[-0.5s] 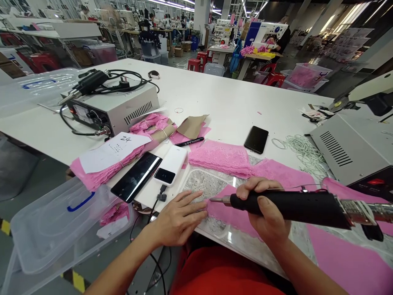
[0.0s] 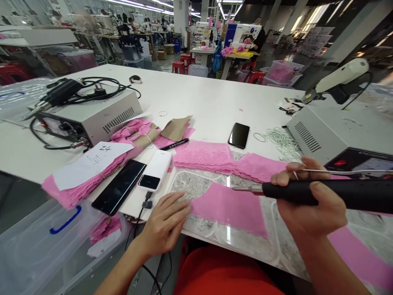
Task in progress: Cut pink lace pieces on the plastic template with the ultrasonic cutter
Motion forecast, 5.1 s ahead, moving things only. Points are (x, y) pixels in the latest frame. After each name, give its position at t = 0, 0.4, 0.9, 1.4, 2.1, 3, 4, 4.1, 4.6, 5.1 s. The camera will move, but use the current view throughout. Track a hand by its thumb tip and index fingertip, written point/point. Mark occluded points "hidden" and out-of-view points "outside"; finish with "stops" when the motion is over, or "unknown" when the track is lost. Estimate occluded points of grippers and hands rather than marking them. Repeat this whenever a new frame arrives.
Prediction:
black handheld ultrasonic cutter: (341, 195) (349, 192) (323, 188) (318, 186) (339, 191) (345, 192) (368, 198) (368, 198) (370, 198) outside
left hand: (180, 218)/(195, 211) (210, 217)/(219, 208) (212, 223)/(219, 212) (211, 224)/(219, 212) (209, 223)/(220, 212) stops
right hand: (307, 182)/(302, 166) (308, 178)/(305, 172) (288, 176)/(286, 172) (283, 175)/(283, 173) (301, 181)/(299, 175) (305, 181)/(303, 176) (321, 183)/(320, 178) (321, 182)/(321, 178) (322, 182)/(322, 180) (349, 195)/(346, 189)

